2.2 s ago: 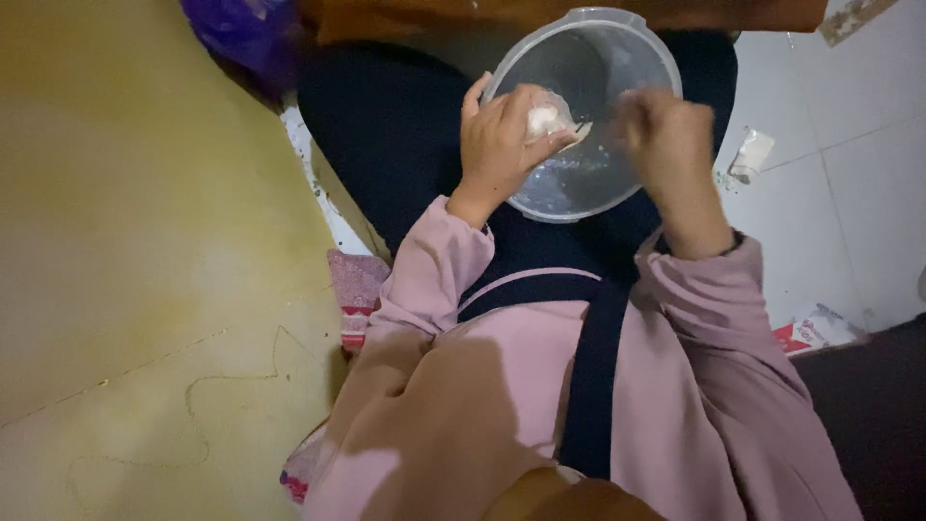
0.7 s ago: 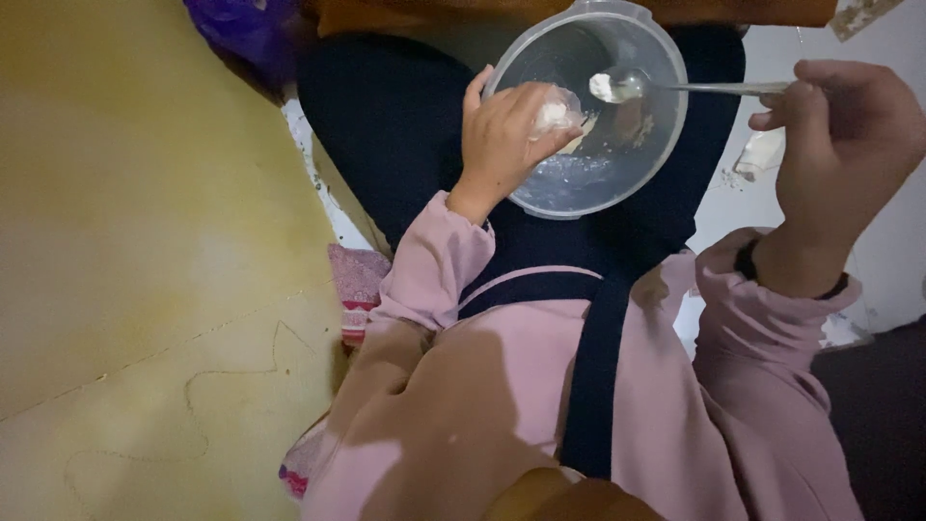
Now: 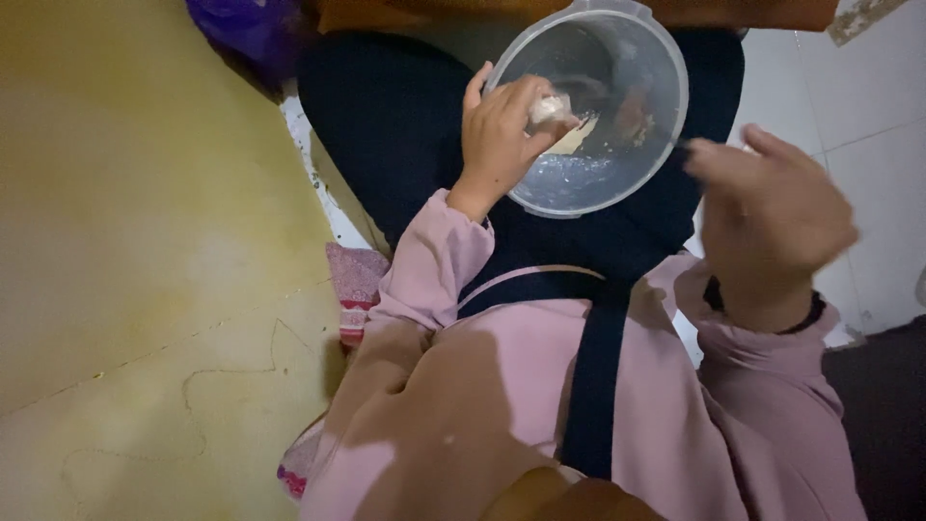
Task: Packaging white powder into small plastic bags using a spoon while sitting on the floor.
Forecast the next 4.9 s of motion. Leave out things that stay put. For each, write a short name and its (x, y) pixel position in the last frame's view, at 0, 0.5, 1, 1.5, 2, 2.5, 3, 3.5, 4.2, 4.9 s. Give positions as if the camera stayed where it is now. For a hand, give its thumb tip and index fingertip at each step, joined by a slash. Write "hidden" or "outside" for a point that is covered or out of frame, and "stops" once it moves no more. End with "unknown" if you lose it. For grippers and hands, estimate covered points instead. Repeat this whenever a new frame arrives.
metal spoon: (658, 139) (599, 119) (615, 124) (634, 129) (666, 131) (662, 134) (684, 105) (626, 129) (595, 130) hidden
left hand: (575, 121)/(551, 100) (578, 137)/(554, 100) (582, 140)/(553, 99) (573, 127)/(551, 100) (573, 125)/(552, 103) (575, 128)/(552, 101) (573, 126)/(549, 103) (574, 124)/(548, 102) (568, 120)/(543, 98) (567, 136)/(545, 107)
right hand: (702, 140)/(710, 150) (625, 125)/(618, 106) (588, 144)/(582, 136) (676, 132)/(672, 116) (711, 129)/(713, 119) (716, 117)/(714, 110) (776, 96)/(777, 87) (666, 130)/(666, 132) (617, 152)/(611, 128) (563, 115)/(565, 117)

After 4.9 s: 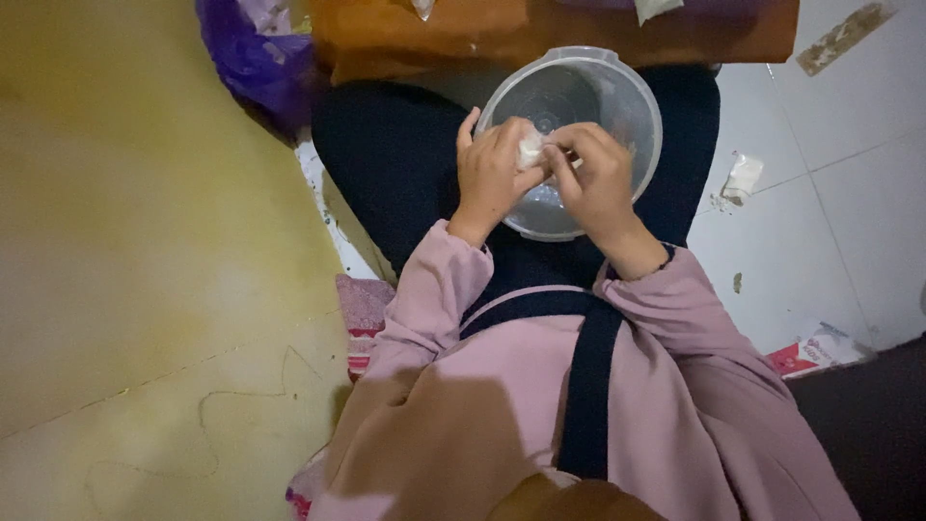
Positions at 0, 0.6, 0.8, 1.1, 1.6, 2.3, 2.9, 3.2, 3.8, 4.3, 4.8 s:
small clear plastic bag: (532, 149) (552, 149) (549, 150) (560, 149) (553, 152) (555, 157) (548, 151) (550, 153) (542, 146) (577, 77) outside
left hand: (554, 163)/(531, 137) (542, 143)/(543, 146) (543, 143)/(542, 145) (544, 144)/(542, 144) (540, 142)/(540, 146) (549, 152)/(549, 145) (536, 155)/(542, 135) (540, 151)/(535, 137) (523, 138)/(509, 121) (514, 124)/(509, 105) outside
right hand: (547, 144)/(549, 145) (566, 136)/(570, 127) (561, 139)/(568, 128) (576, 135)/(584, 126) (569, 144)/(577, 119) (569, 146)/(571, 131) (559, 155)/(552, 134) (561, 154)/(560, 133) (570, 143)/(556, 124) (610, 52)/(603, 51) outside

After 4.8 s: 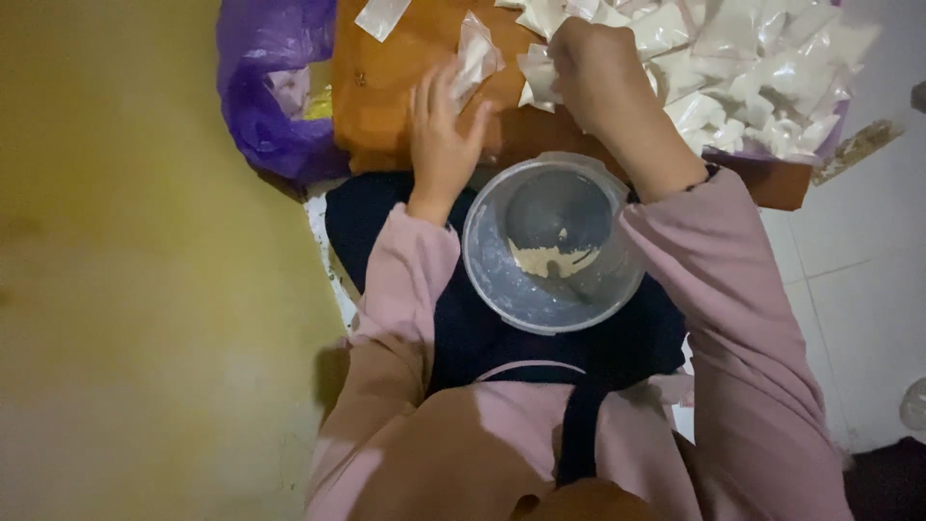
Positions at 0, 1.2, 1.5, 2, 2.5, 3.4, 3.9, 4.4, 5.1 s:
small clear plastic bag: hidden (512, 64) (512, 50) (560, 36) (575, 183) (574, 267) (575, 266) (578, 267) (571, 262)
clear pack of empty bags: (472, 61) (486, 85) (478, 84) (474, 64) (464, 121) stops
left hand: (488, 105)/(458, 64) (494, 103)/(490, 74) (488, 94)/(483, 71) (484, 80)/(432, 24) (557, 216)/(561, 163) (560, 244)/(569, 250) (563, 250)/(566, 251) stops
right hand: (568, 77)/(562, 56) (522, 58)/(522, 49) (538, 26)/(539, 17) (601, 7)/outside (607, 151)/(605, 146) (590, 250)/(592, 246) (596, 251)/(605, 236) (598, 249)/(605, 240) (577, 265)/(577, 267)

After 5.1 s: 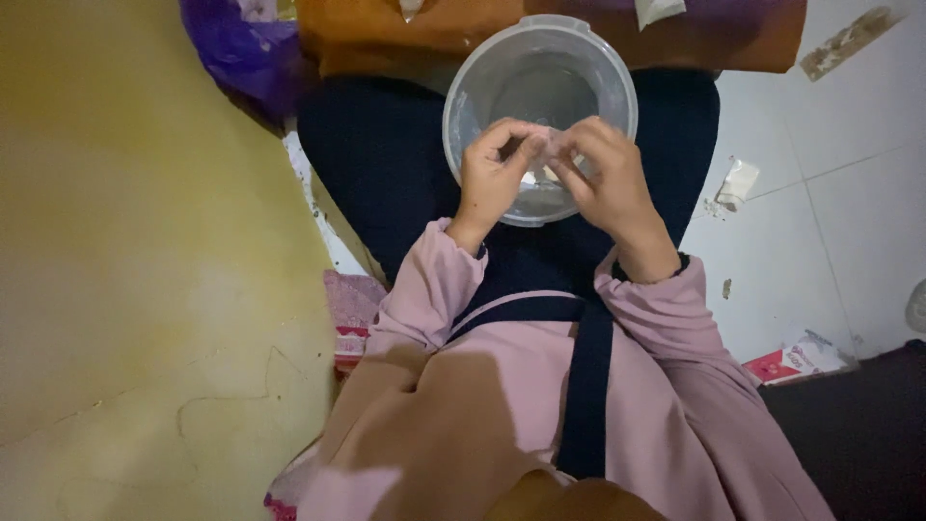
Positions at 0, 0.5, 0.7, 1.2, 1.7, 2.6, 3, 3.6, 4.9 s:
clear round plastic container: (540, 120) (540, 120) (540, 120) (540, 120) (540, 120) (540, 120) (540, 120) (540, 120) (569, 150)
small clear plastic bag: (546, 149) (538, 145) (549, 135) (557, 146) (549, 149) (549, 165) (551, 168) (555, 165) (528, 185)
left hand: (543, 136)/(546, 136) (514, 130)/(515, 113) (561, 166)/(548, 104) (562, 158)/(571, 111) (573, 164)/(556, 115) (568, 179)/(554, 155) (562, 182)/(553, 155) (562, 185)/(555, 151) (559, 204)/(539, 180)
right hand: (552, 153)/(552, 154) (561, 143)/(568, 150) (565, 150)/(572, 146) (556, 159)/(562, 158) (559, 159)/(567, 163) (552, 189)/(562, 168) (586, 160)/(566, 173) (573, 170)/(556, 174) (598, 195)/(592, 184)

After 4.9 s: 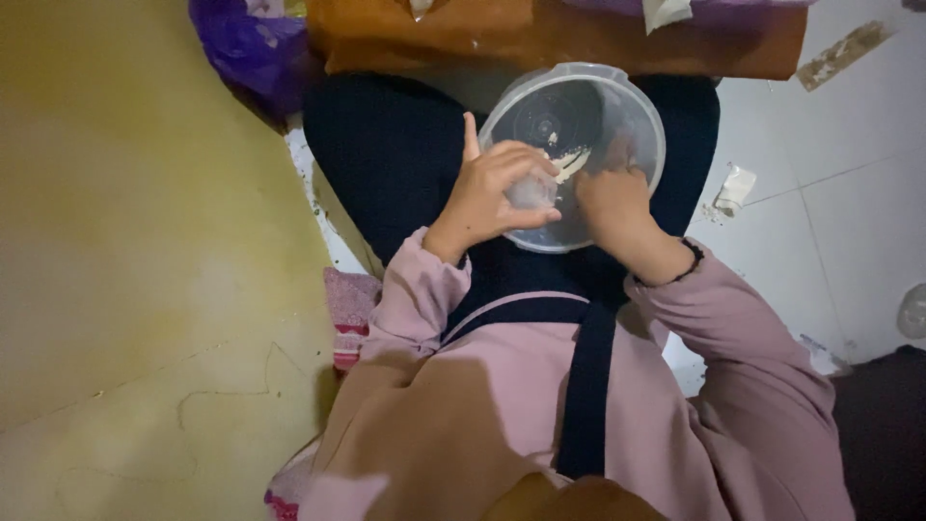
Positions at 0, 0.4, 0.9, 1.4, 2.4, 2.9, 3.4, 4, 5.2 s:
metal spoon: hidden (577, 157) (581, 154) (585, 150) (647, 149) (643, 136) (584, 172) (577, 171) (574, 153)
small clear plastic bag: (531, 190) (520, 176) (546, 175) (543, 171) (528, 154) (530, 154) (529, 149) (530, 149) (538, 174)
left hand: (561, 209)/(541, 186) (551, 200)/(532, 182) (577, 195)/(568, 167) (575, 185)/(562, 166) (550, 166)/(532, 143) (552, 171)/(532, 146) (543, 167)/(532, 142) (559, 154)/(531, 140) (579, 184)/(549, 170)
right hand: (598, 201)/(593, 190) (602, 164)/(600, 156) (607, 147)/(609, 147) (608, 146)/(605, 134) (704, 134)/(708, 132) (722, 120)/(726, 115) (618, 179)/(609, 187) (608, 173)/(609, 179) (590, 149)/(592, 149)

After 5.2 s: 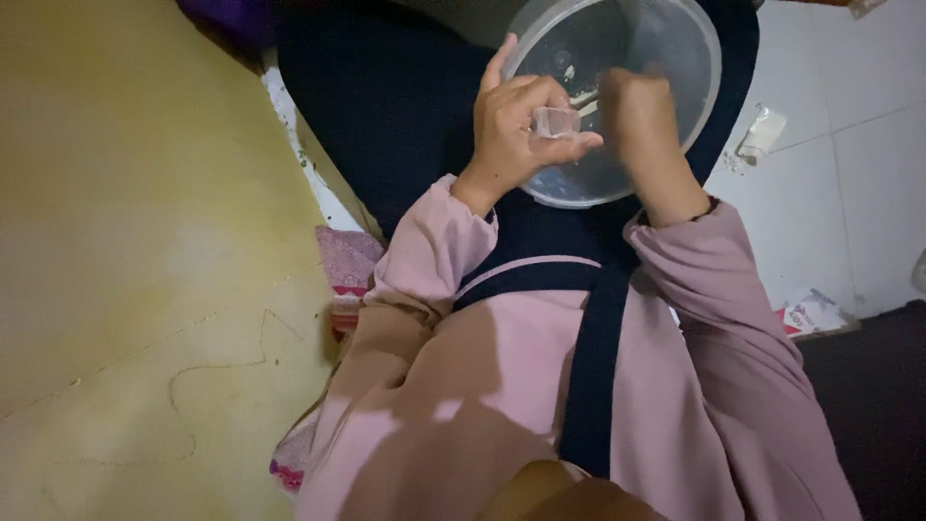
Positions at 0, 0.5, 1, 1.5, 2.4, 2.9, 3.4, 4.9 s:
clear round plastic container: (608, 95) (603, 95) (586, 95) (580, 94) (582, 96) (586, 89) (563, 85) (548, 60)
metal spoon: (590, 100) (601, 92) (681, 91) (675, 85) (622, 119) (607, 120) (605, 124) (664, 74)
small clear plastic bag: (556, 124) (548, 112) (540, 101) (542, 102) (540, 99) (548, 101) (548, 110) (516, 94)
left hand: (602, 138)/(568, 121) (592, 127)/(558, 112) (573, 115)/(545, 92) (565, 117)/(542, 83) (562, 118)/(550, 90) (571, 96)/(551, 70) (581, 107)/(550, 98) (545, 91)/(528, 82)
right hand: (610, 96)/(611, 96) (629, 83)/(627, 66) (755, 75)/(756, 63) (770, 61)/(772, 56) (653, 117)/(655, 130) (648, 122)/(646, 134) (643, 117)/(630, 123) (719, 81)/(713, 88)

